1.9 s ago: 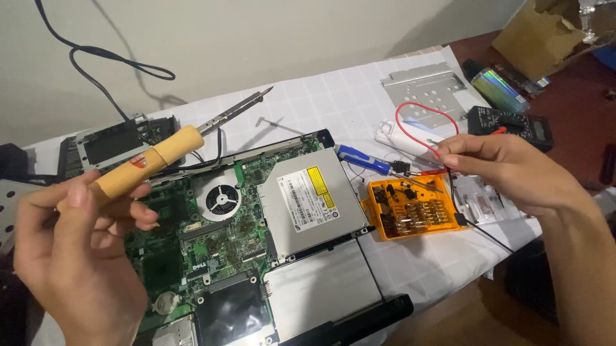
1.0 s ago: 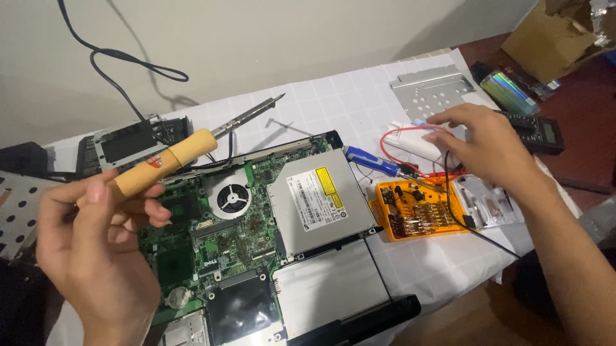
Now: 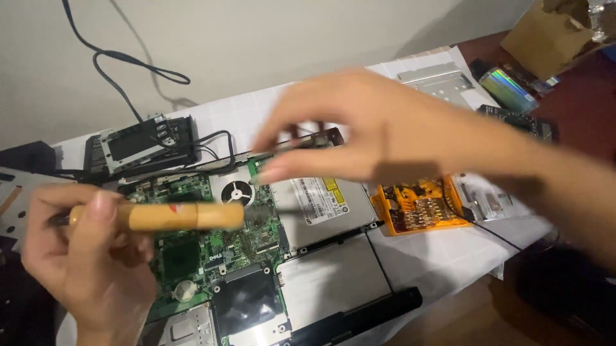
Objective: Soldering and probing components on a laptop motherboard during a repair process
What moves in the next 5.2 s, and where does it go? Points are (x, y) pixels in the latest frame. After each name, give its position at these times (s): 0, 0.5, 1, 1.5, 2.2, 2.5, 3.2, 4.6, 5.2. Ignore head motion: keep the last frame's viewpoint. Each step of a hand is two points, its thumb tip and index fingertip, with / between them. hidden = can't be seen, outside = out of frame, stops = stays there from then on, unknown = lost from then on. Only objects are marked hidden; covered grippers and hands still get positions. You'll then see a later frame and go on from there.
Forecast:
wooden-handled soldering iron: (214, 215) (225, 234) (280, 102) (315, 115) (295, 164) (293, 164) stops
red and black multimeter test leads: (416, 134) (391, 145) (359, 159) stops
left hand: (104, 194)/(105, 207) (138, 187)/(125, 148) outside/(18, 148) (30, 178)/(74, 164) (172, 186)/(130, 148) (174, 189)/(131, 154) (174, 196)/(132, 162) stops
right hand: (268, 180)/(256, 165) (183, 258)/(208, 222) (261, 68)/(267, 92) (322, 89)/(319, 103) (293, 140)/(298, 155) (294, 141)/(297, 150) (294, 144)/(297, 155) (293, 146)/(295, 160) (293, 147)/(295, 159)

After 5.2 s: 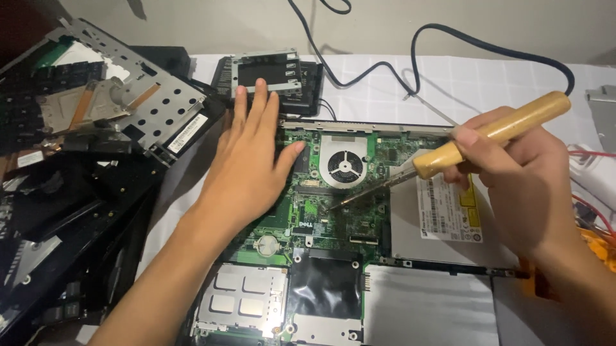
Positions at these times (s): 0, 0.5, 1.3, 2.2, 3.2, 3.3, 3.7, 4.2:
wooden-handled soldering iron: (446, 157) (328, 156) (355, 138) (417, 154) (423, 156) stops
blue-handled screwdriver: hidden hidden hidden (237, 137) (233, 145) (233, 145) (233, 148) (235, 151)
left hand: (300, 140)/(272, 93) (397, 180)/(403, 173) (487, 187)/(486, 160) (207, 60)/(215, 75) (201, 67)/(206, 96) (201, 68)/(206, 96) (201, 72)/(206, 101) (203, 73)/(207, 99)
right hand: (460, 130)/(453, 146) (344, 123)/(346, 126) (364, 119)/(364, 125) (430, 134)/(422, 152) (436, 134)/(430, 152) stops

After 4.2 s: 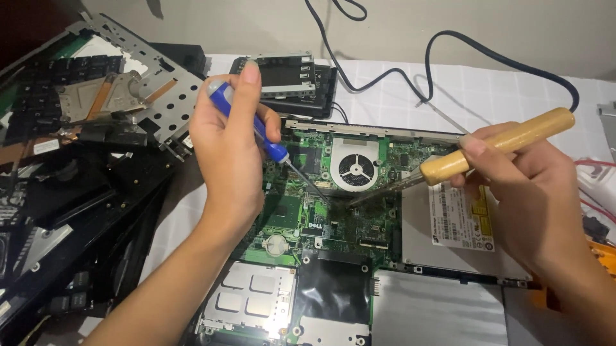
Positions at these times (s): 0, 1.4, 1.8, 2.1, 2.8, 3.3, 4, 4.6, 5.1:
wooden-handled soldering iron: (453, 163) (458, 163) (457, 162) (471, 157) (474, 161) (473, 163) (471, 164) (468, 165) (467, 166)
right hand: (470, 139)/(459, 154) (474, 139)/(467, 150) (473, 139)/(464, 154) (486, 134)/(481, 144) (495, 140)/(487, 155) (490, 137)/(485, 150) (489, 137)/(482, 154) (484, 139)/(477, 154) (483, 139)/(475, 153)

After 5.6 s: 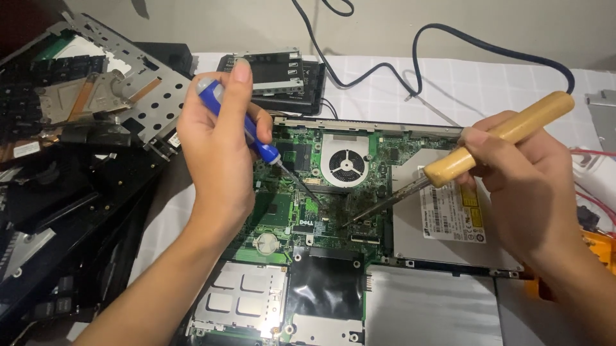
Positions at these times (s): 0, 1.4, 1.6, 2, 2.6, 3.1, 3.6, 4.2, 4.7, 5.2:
wooden-handled soldering iron: (455, 162) (457, 167) (456, 167) (456, 164) (458, 159) (471, 159) (467, 164) (469, 165) (479, 188) (472, 177)
left hand: (243, 70)/(236, 100) (244, 70)/(239, 100) (244, 71)/(238, 99) (243, 72)/(237, 101) (252, 75)/(248, 108) (256, 73)/(246, 113) (256, 74)/(246, 113) (256, 74)/(249, 112) (253, 72)/(247, 111) (253, 73)/(243, 112)
right hand: (470, 134)/(463, 149) (471, 137)/(463, 155) (468, 139)/(461, 152) (468, 135)/(463, 150) (472, 131)/(467, 142) (490, 132)/(483, 153) (486, 138)/(480, 154) (488, 140)/(480, 152) (509, 162)/(498, 168) (495, 152)/(481, 163)

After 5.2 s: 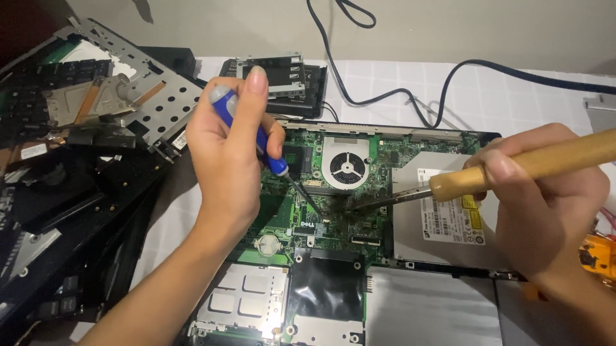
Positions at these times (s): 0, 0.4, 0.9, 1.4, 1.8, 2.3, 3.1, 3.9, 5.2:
wooden-handled soldering iron: (475, 180) (475, 177) (471, 175) (467, 174) (469, 174) (469, 175) (528, 138) (487, 144) (490, 144)
left hand: (259, 78)/(249, 116) (257, 77)/(250, 114) (260, 77)/(251, 118) (248, 74)/(245, 108) (230, 69)/(234, 102) (233, 72)/(238, 107) (235, 72)/(237, 107) (236, 71)/(239, 109) (239, 74)/(244, 107)
right hand: (497, 155)/(483, 166) (498, 153)/(480, 169) (493, 153)/(479, 171) (484, 154)/(469, 181) (486, 153)/(477, 188) (489, 155)/(479, 187) (553, 117)/(547, 128) (506, 118)/(502, 132) (508, 116)/(504, 131)

